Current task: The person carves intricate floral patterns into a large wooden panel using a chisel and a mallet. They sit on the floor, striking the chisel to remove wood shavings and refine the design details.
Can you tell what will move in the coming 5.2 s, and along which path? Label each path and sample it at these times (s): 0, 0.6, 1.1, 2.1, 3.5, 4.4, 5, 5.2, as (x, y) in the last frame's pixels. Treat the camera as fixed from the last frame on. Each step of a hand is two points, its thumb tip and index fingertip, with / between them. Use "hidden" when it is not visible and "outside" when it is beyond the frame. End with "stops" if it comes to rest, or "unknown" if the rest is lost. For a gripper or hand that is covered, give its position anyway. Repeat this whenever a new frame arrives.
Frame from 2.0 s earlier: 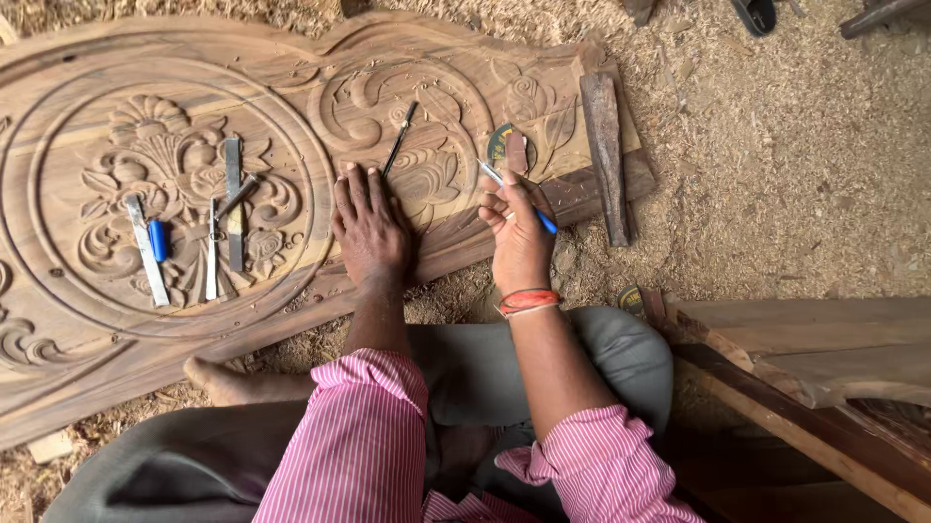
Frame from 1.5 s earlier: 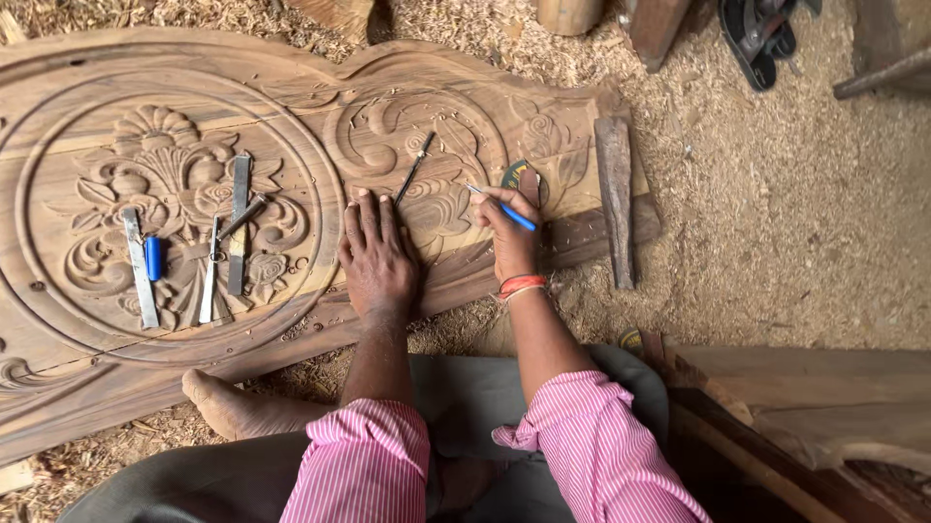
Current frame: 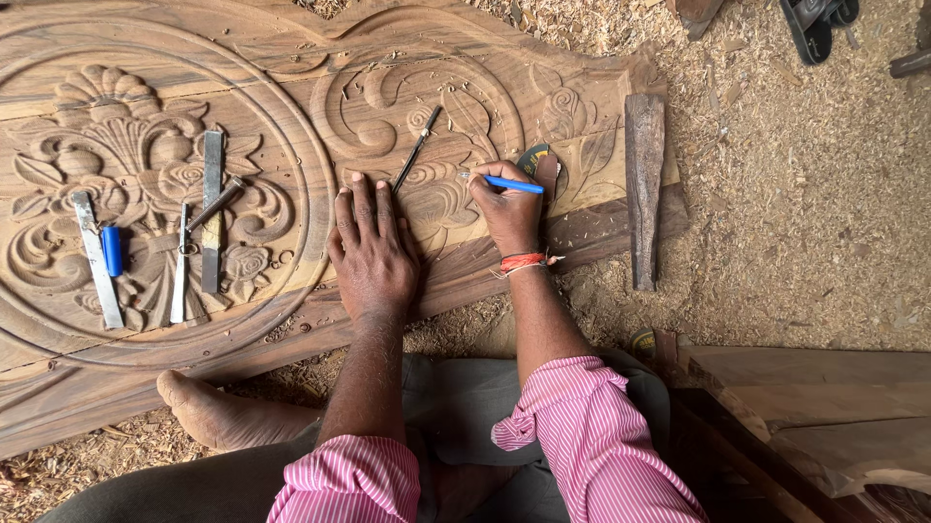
blue-handled carving knife: (505, 182) (506, 184) (507, 181) (524, 181) (485, 199) (411, 175) stops
left hand: (398, 219)/(377, 179) (399, 219)/(378, 179) (399, 218)/(378, 180) (390, 227)/(393, 177) (462, 225)/(457, 182) (441, 173)/(432, 165) stops
right hand: (472, 176)/(474, 174) (473, 181)/(473, 178) (473, 177)/(475, 171) (491, 173)/(489, 169) (463, 197)/(471, 184) (540, 191)/(549, 187) stops

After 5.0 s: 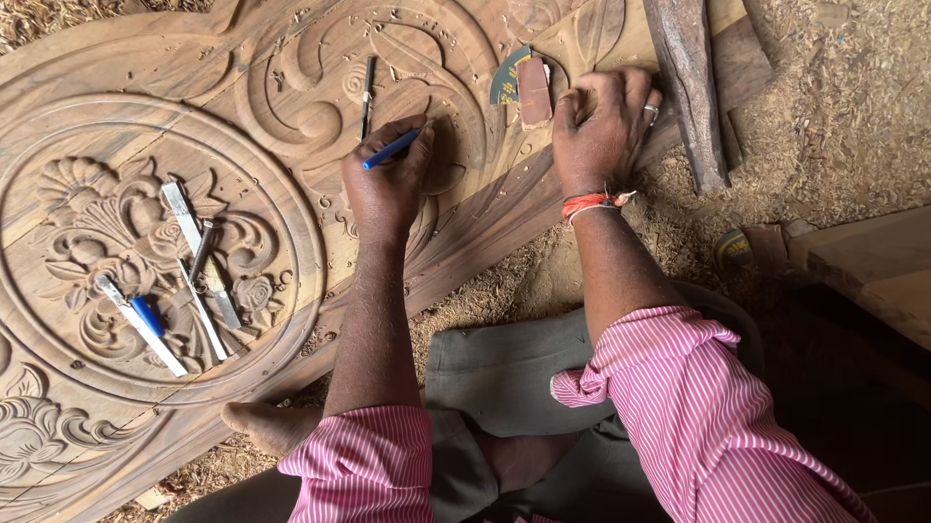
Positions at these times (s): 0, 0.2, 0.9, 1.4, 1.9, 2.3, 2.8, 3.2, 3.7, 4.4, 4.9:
blue-handled carving knife: (396, 144) (394, 145) (399, 149) (400, 156) (399, 163) (402, 166) (402, 171) (401, 178) (405, 184) (403, 148) (402, 147)
left hand: (428, 132)/(420, 119) (427, 132)/(420, 122) (430, 137)/(421, 127) (430, 140)/(420, 131) (424, 153)/(420, 137) (425, 155)/(419, 139) (428, 155)/(419, 144) (429, 158)/(419, 148) (433, 159)/(427, 153) (439, 132)/(430, 124) (439, 132)/(429, 126)
right hand: (574, 95)/(584, 85) (572, 96)/(582, 86) (570, 98)/(580, 89) (570, 98)/(581, 89) (568, 101)/(581, 91) (568, 99)/(581, 90) (569, 98)/(582, 87) (563, 98)/(577, 89) (488, 135)/(470, 111) (488, 141)/(454, 117) (487, 142)/(452, 119)

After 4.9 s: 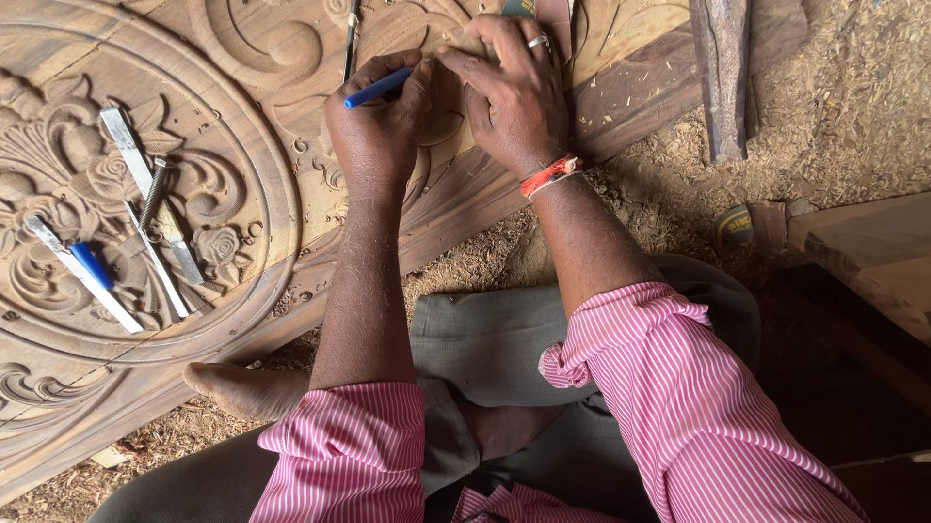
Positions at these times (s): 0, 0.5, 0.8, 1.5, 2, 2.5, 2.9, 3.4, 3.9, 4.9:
blue-handled carving knife: (384, 83) (386, 98) (388, 107) (391, 117) (393, 121) (402, 156) (405, 155) (408, 153) (403, 152) (415, 155)
left hand: (428, 66)/(416, 58) (426, 80)/(414, 68) (426, 87)/(413, 75) (429, 91)/(415, 84) (427, 99)/(415, 86) (429, 115)/(417, 109) (431, 117)/(419, 111) (429, 116)/(415, 110) (425, 112)/(412, 107) (432, 119)/(422, 112)
right hand: (482, 83)/(444, 52) (476, 77)/(444, 49) (477, 78)/(445, 48) (474, 73)/(441, 42) (476, 73)/(443, 38) (463, 69)/(444, 29) (469, 78)/(437, 16) (453, 85)/(419, 37) (471, 53)/outside (466, 56)/(458, 35)

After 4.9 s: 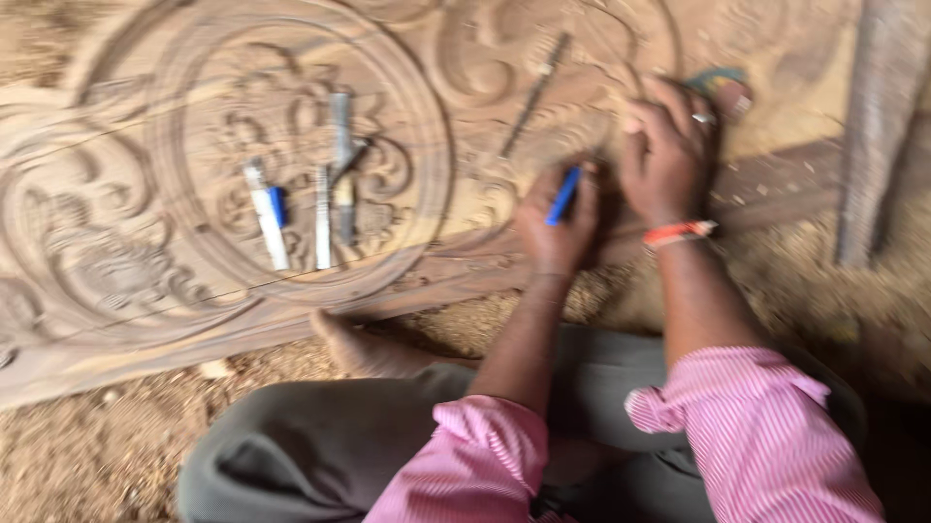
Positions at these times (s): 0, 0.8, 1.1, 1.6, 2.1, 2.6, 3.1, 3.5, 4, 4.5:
blue-handled carving knife: (564, 192) (472, 227) (471, 224) (477, 214) stops
thin black metal chisel: (534, 94) (534, 94) (532, 66) (524, 93) stops
left hand: (591, 166)/(583, 159) (480, 193)/(478, 190) (476, 192)/(474, 189) (482, 185)/(480, 181) (484, 185)/(480, 181) (485, 184)/(484, 180) (485, 184)/(485, 180) (489, 182)/(487, 181) (494, 181)/(492, 178) (486, 184)/(486, 182)
right hand: (634, 124)/(633, 105) (606, 133)/(598, 116) (539, 148)/(522, 127) (510, 160)/(488, 143) (514, 154)/(492, 144) (527, 144)/(511, 138) (561, 130)/(543, 117) (552, 134)/(536, 123) stops

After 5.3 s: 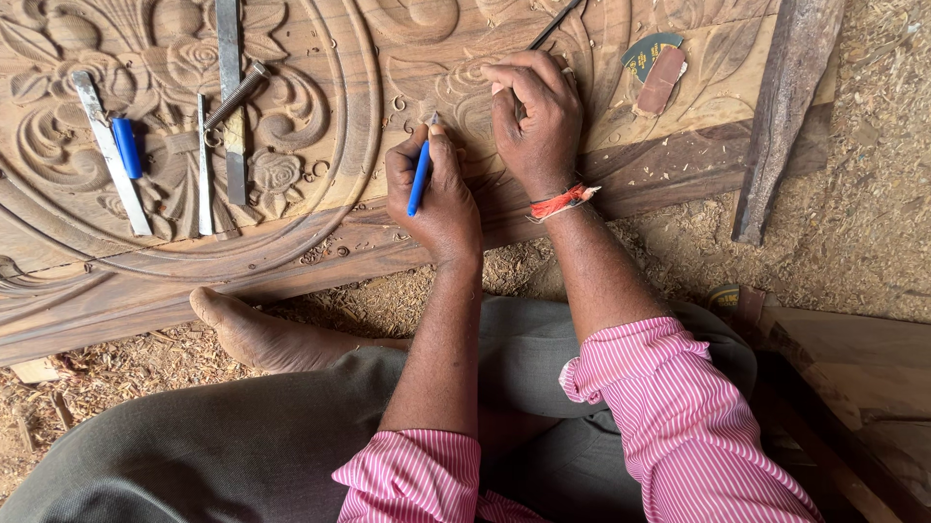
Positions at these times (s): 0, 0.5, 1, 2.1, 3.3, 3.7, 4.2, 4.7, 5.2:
blue-handled carving knife: (422, 169) (424, 170) (427, 169) (430, 177) (419, 169) (429, 169) (443, 173) (410, 179) (504, 79)
left hand: (434, 132)/(431, 130) (438, 132)/(433, 132) (443, 131)/(437, 136) (443, 133)/(440, 139) (434, 132)/(431, 138) (445, 130)/(442, 140) (454, 130)/(450, 150) (425, 134)/(420, 139) (467, 164)/(424, 131)
right hand: (504, 88)/(490, 70) (504, 88)/(491, 70) (502, 86)/(490, 71) (502, 87)/(490, 69) (500, 86)/(490, 73) (497, 85)/(489, 72) (494, 82)/(487, 71) (475, 103)/(466, 93) (457, 105)/(463, 87)

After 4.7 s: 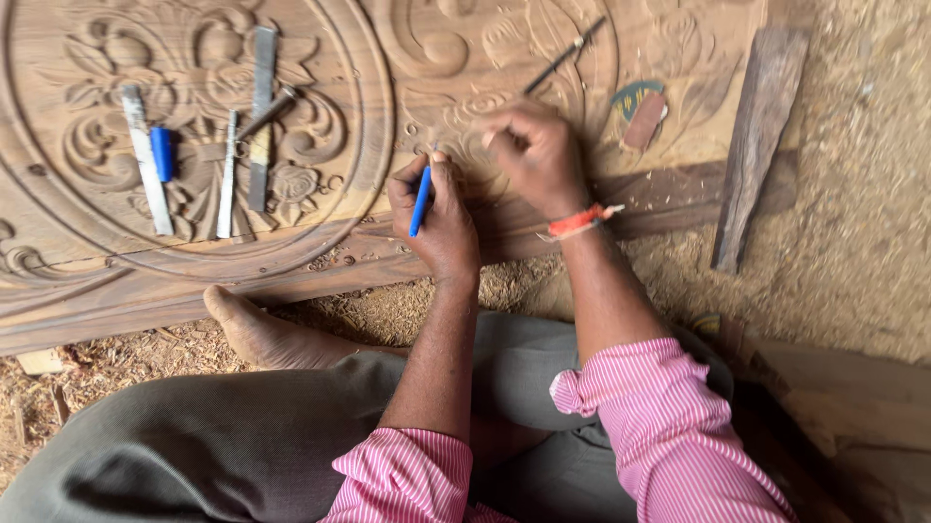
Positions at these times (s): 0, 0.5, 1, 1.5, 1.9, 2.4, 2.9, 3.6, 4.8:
blue-handled carving knife: (422, 196) (512, 111) (489, 126) (507, 124) (516, 125) (494, 128) (513, 131) (473, 194) (399, 163)
left hand: (438, 157)/(432, 161) (475, 185)/(437, 154) (474, 187)/(445, 172) (474, 188)/(448, 177) (471, 185)/(449, 178) (469, 184)/(447, 179) (468, 185)/(445, 178) (467, 193)/(452, 171) (414, 133)/(407, 136)
right hand: (485, 131)/(477, 122) (468, 132)/(475, 116) (456, 136)/(455, 126) (473, 133)/(472, 128) (477, 135)/(478, 131) (458, 136)/(456, 127) (477, 137)/(479, 135) (472, 197)/(472, 180) (490, 109)/(489, 100)

